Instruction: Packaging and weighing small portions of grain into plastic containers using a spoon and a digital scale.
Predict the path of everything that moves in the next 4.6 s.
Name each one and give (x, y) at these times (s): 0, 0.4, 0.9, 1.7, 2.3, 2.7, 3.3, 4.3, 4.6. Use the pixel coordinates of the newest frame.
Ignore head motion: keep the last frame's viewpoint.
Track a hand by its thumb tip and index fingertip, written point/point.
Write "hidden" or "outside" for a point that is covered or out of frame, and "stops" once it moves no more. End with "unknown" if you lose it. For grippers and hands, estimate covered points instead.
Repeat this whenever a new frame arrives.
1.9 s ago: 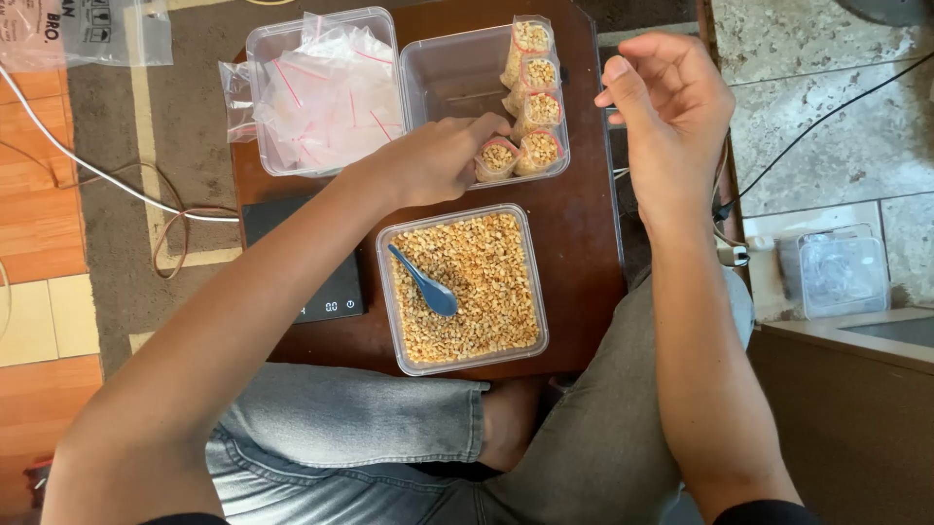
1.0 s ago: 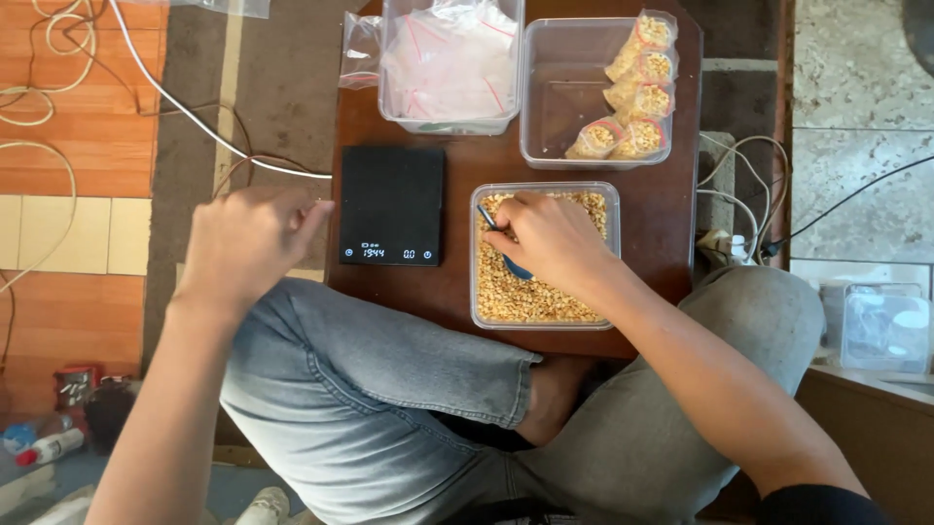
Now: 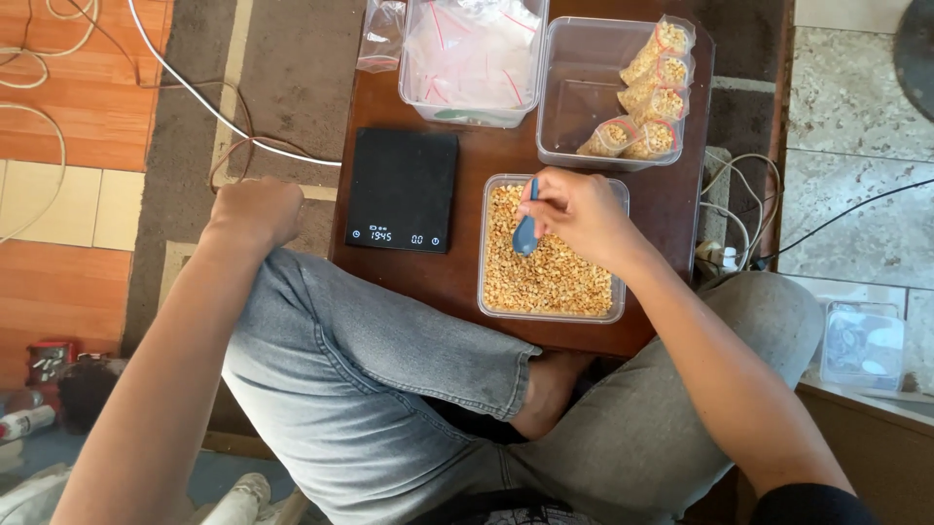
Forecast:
blue plastic spoon: (528, 220) (542, 210) (578, 180) (655, 112) (529, 236) (551, 200) (571, 181) (557, 187) (522, 234)
left hand: (285, 218)/(282, 224) (303, 201)/(302, 204) (325, 206)/(310, 205) (317, 201)/(305, 213) (305, 208)/(307, 214) (306, 207)/(307, 213) (310, 207)/(308, 210) (327, 198)/(310, 204) (327, 197)/(311, 204)
right hand: (526, 209)/(518, 201) (540, 196)/(535, 188) (580, 160)/(583, 153) (669, 91)/(670, 98) (526, 232)/(522, 230) (551, 190)/(548, 184) (571, 167)/(574, 159) (563, 174)/(564, 171) (520, 228)/(514, 225)

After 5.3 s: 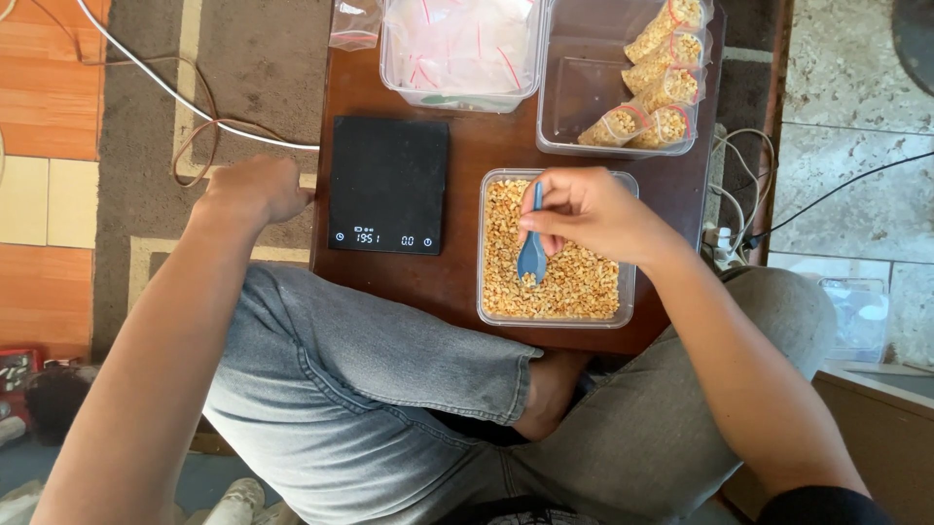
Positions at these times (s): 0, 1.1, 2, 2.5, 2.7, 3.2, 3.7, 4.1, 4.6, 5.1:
blue plastic spoon: (534, 238) (564, 179) (558, 188) (573, 175) (622, 141) (670, 90) (522, 231) (551, 206) (691, 98) (627, 130)
left hand: (306, 194)/(289, 200) (303, 194)/(287, 199) (305, 195)/(288, 196) (305, 195)/(287, 196) (309, 193)/(276, 215) (308, 193)/(277, 211) (303, 196)/(286, 197) (303, 196)/(286, 199) (300, 196)/(279, 205) (309, 194)/(276, 211)
right hand: (527, 225)/(520, 223) (568, 164)/(574, 157) (556, 175)/(556, 166) (570, 156)/(579, 147) (628, 114)/(631, 112) (682, 77)/(689, 82) (518, 226)/(506, 212) (548, 189)/(547, 175) (701, 74)/(714, 75) (638, 105)/(645, 109)

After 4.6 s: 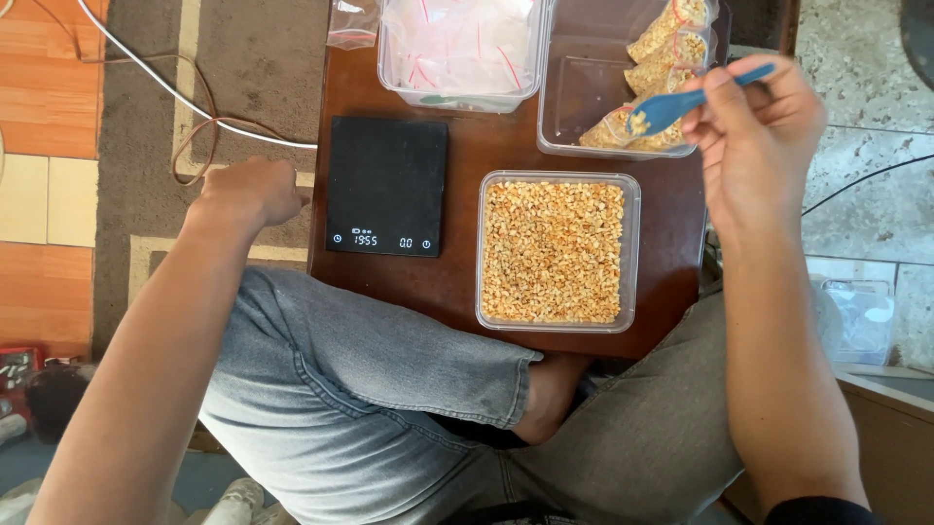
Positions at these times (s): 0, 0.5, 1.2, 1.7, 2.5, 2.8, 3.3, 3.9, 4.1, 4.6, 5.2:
blue plastic spoon: (693, 99) (628, 132) (556, 208) (578, 180) (692, 91) (635, 135) (533, 240) (587, 180) (686, 110) (636, 135) (532, 244)
right hand: (704, 75)/(716, 76) (640, 107)/(646, 112) (555, 197)/(548, 182) (576, 163)/(585, 152) (714, 58)/(720, 71) (657, 94)/(656, 103) (530, 231)/(522, 223) (596, 155)/(598, 134) (698, 81)/(706, 74) (650, 107)/(656, 107) (526, 236)/(513, 217)

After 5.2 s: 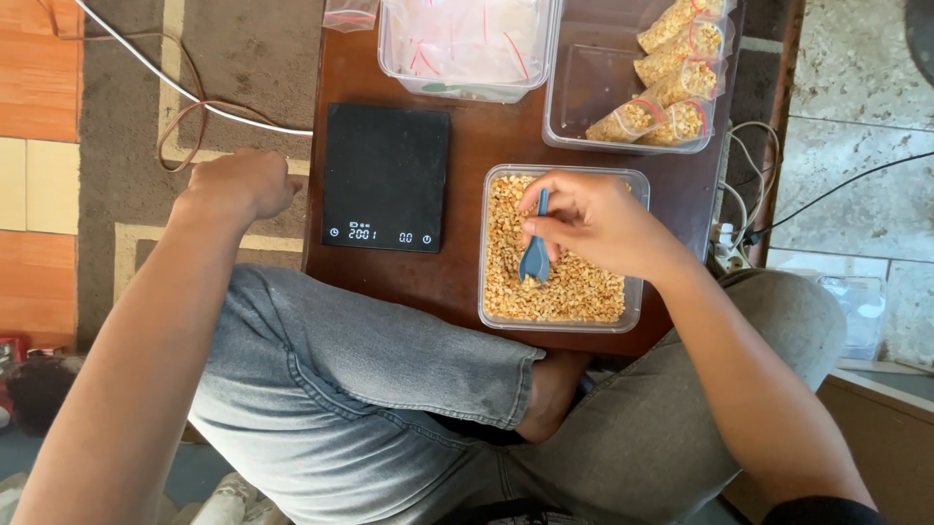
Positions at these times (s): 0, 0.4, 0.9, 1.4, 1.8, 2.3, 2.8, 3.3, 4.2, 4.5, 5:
blue plastic spoon: (539, 241) (557, 216) (728, 88) (570, 196) (531, 236) (564, 194) (581, 185) (717, 93) (526, 245) (550, 214) (578, 186)
right hand: (532, 232)/(519, 213) (553, 197)/(546, 179) (756, 56)/(769, 59) (573, 181)/(574, 164) (531, 232)/(516, 215) (563, 184)/(561, 167) (581, 162)/(590, 147) (740, 61)/(760, 68) (520, 237)/(505, 222) (547, 199)/(539, 179) (581, 166)/(584, 153)

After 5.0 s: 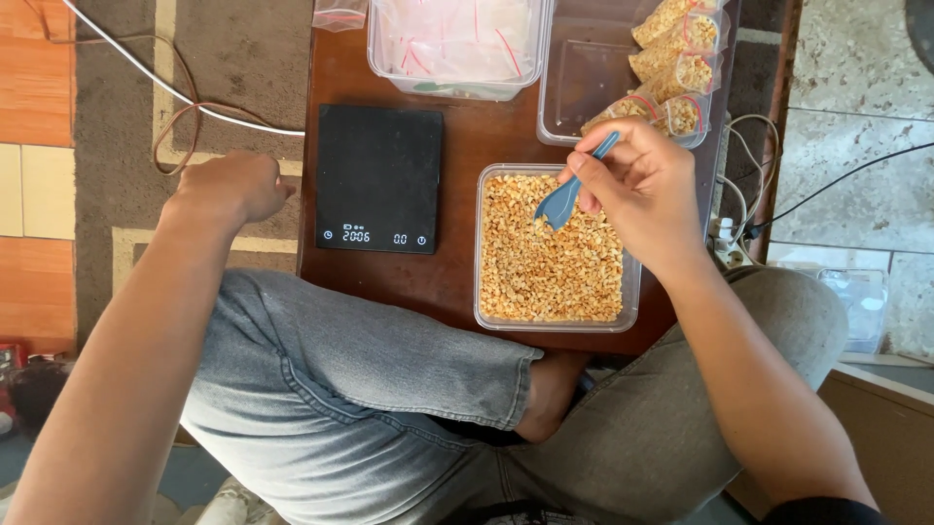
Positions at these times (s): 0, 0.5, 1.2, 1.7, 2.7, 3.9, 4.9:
blue plastic spoon: (572, 184) (648, 129) (555, 189) (532, 237) (542, 222) (666, 94) (607, 171)
right hand: (575, 164)/(578, 150) (665, 96)/(668, 95) (557, 171)/(557, 167) (529, 218)/(520, 205) (537, 208)/(531, 193) (686, 78)/(683, 84) (618, 138)/(612, 137)

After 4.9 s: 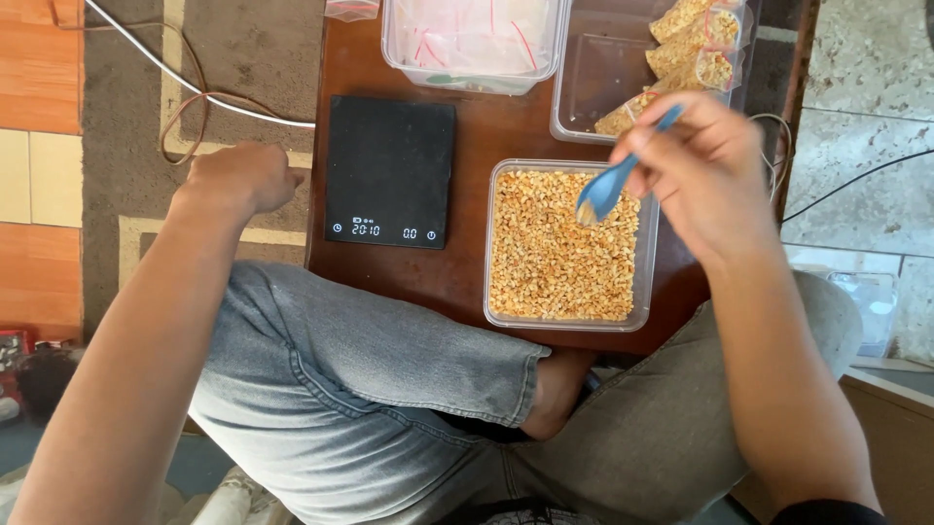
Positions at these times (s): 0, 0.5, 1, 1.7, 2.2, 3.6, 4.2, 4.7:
blue plastic spoon: (623, 169) (696, 88) (539, 235) (586, 193) (726, 80) (579, 187) (714, 92) (601, 168)
right hand: (635, 136)/(630, 135) (724, 68)/(712, 75) (538, 229)/(523, 220) (585, 167)/(588, 153) (751, 46)/(747, 60) (582, 160)/(583, 146) (736, 55)/(744, 58) (608, 143)/(607, 142)

